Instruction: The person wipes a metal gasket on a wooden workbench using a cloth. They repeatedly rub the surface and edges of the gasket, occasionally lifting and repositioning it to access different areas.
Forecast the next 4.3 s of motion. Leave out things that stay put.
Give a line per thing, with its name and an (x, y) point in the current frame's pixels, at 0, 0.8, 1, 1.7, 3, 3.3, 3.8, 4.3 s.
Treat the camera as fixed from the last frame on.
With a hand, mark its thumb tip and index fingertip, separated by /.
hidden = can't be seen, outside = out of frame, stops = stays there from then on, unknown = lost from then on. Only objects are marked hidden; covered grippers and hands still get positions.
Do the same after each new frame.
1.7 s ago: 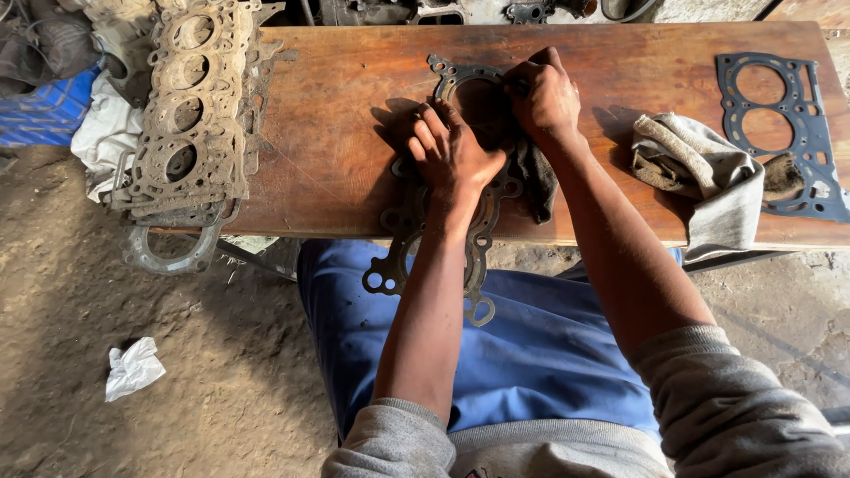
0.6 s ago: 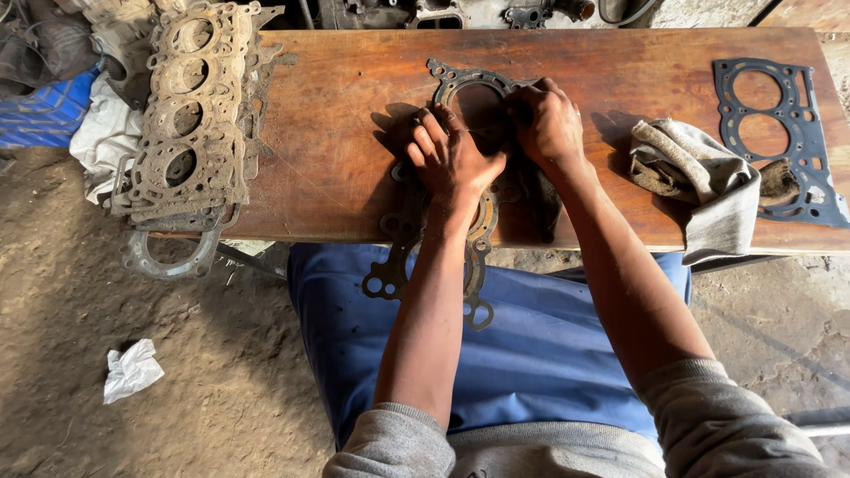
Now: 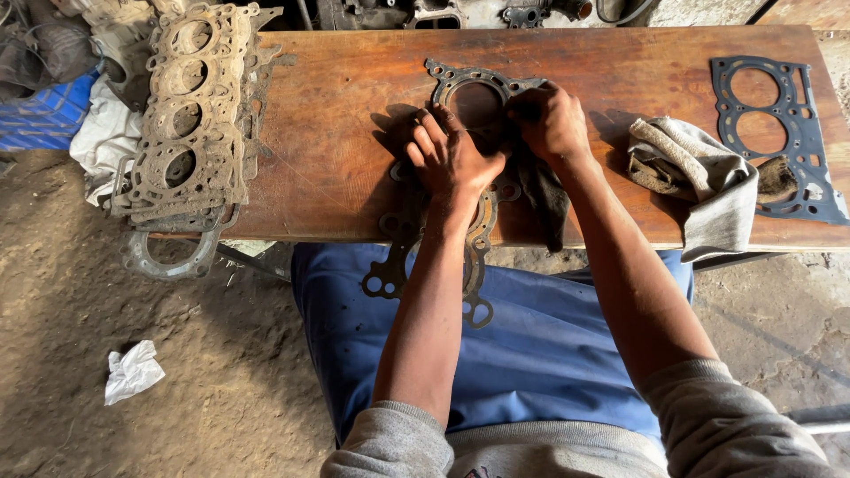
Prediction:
dark greasy cloth: (539, 186) (539, 189) (534, 176) (531, 208) (519, 198) (521, 206) (520, 203) (520, 212)
left hand: (508, 150)/(435, 105) (509, 152)/(435, 103) (501, 140)/(433, 104) (483, 145)/(434, 109) (482, 179)/(433, 117) stops
right hand: (513, 114)/(508, 104) (508, 122)/(498, 117) (509, 103)/(501, 95) (508, 143)/(504, 133) (470, 127)/(474, 119) (488, 136)/(491, 129) (486, 125)/(490, 118) (494, 141)/(487, 131)

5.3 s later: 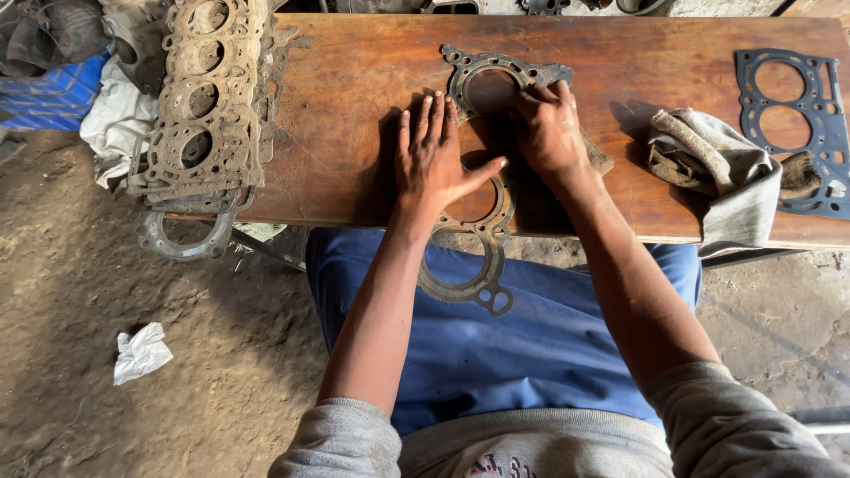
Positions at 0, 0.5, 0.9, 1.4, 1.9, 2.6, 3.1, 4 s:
dark greasy cloth: (537, 185) (559, 153) (555, 156) (537, 197) (546, 191) (552, 157) (530, 186) (533, 211)
left hand: (505, 161)/(449, 96) (494, 172)/(447, 101) (496, 172)/(446, 100) (500, 164)/(447, 97) (502, 163)/(448, 96) (492, 170)/(446, 105) (490, 171)/(442, 101) (486, 144)/(443, 100)
right hand: (509, 113)/(506, 101) (468, 117)/(475, 117) (474, 112)/(473, 113) (508, 127)/(505, 121) (512, 118)/(509, 109) (472, 102)/(477, 116) (476, 121)/(475, 114) (519, 162)/(518, 148)

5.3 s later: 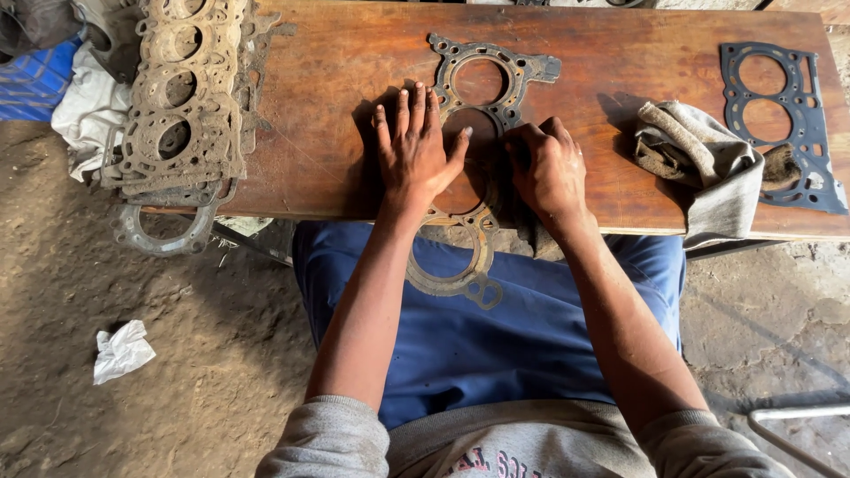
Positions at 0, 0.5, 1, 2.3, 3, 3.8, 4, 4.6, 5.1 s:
four-bore metal head gasket: (461, 167) (462, 159) (460, 147) stops
dark greasy cloth: (519, 200) (524, 197) (526, 170) (520, 194) (530, 182) (520, 194) (516, 195) (519, 185) (521, 177)
left hand: (468, 131)/(432, 89) (479, 137)/(439, 89) (476, 148)/(445, 88) (475, 144)/(425, 82) (463, 141)/(431, 87) stops
right hand: (508, 145)/(510, 136) (500, 121)/(498, 110) (490, 85)/(485, 76) (516, 152)/(506, 138) (505, 97)/(497, 88) (503, 120)/(493, 107) (501, 130)/(493, 117) (496, 106)/(495, 100) (491, 87)/(493, 83)

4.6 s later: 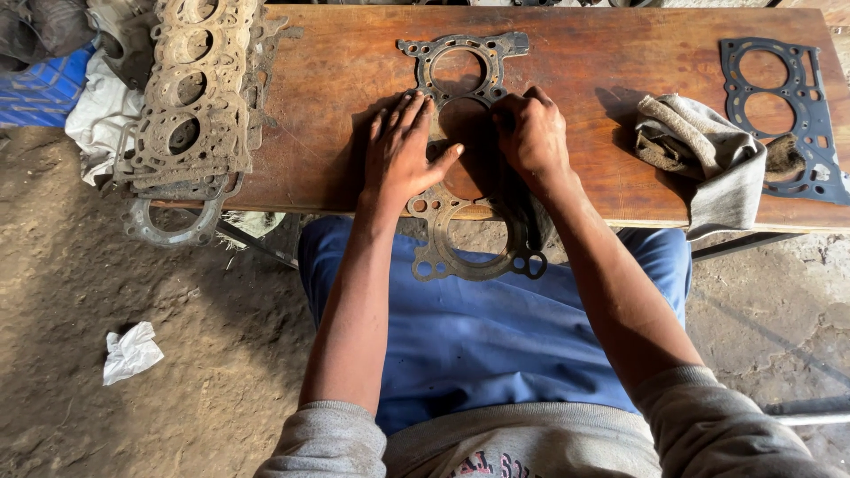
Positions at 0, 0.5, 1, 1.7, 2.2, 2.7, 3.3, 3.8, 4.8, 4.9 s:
dark greasy cloth: (519, 193) (521, 185) (519, 208) (533, 201) (535, 200) (535, 202) (531, 201) (528, 205) (522, 184) (521, 185)
left hand: (463, 148)/(431, 100) (462, 147)/(433, 100) (462, 149)/(428, 99) (459, 134)/(425, 94) stops
right hand: (496, 116)/(495, 111) (491, 98)/(493, 94) (504, 149)/(507, 143) (518, 133)/(523, 124) (521, 131)/(516, 123) (528, 142)/(517, 132) (506, 128)/(501, 121) (505, 141)/(507, 136) (509, 106)/(509, 103) (506, 108)/(507, 103)

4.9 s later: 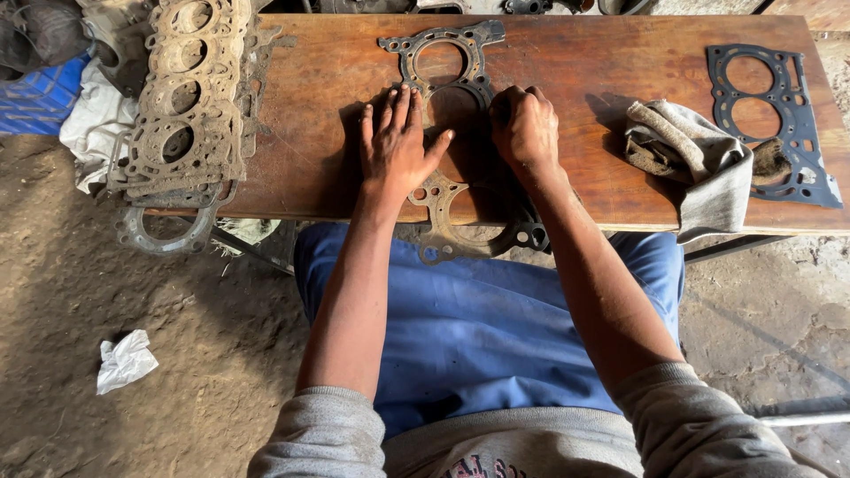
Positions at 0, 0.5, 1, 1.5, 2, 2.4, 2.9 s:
dark greasy cloth: (513, 185) (514, 198) (518, 185) (516, 186) (523, 195) (523, 198) (546, 179)
right hand: (496, 109)/(498, 104) (491, 132)/(488, 128) (487, 97)/(484, 92) (489, 109)/(490, 107) (481, 128)/(479, 118) (476, 137)/(471, 127) (465, 138)/(461, 129)

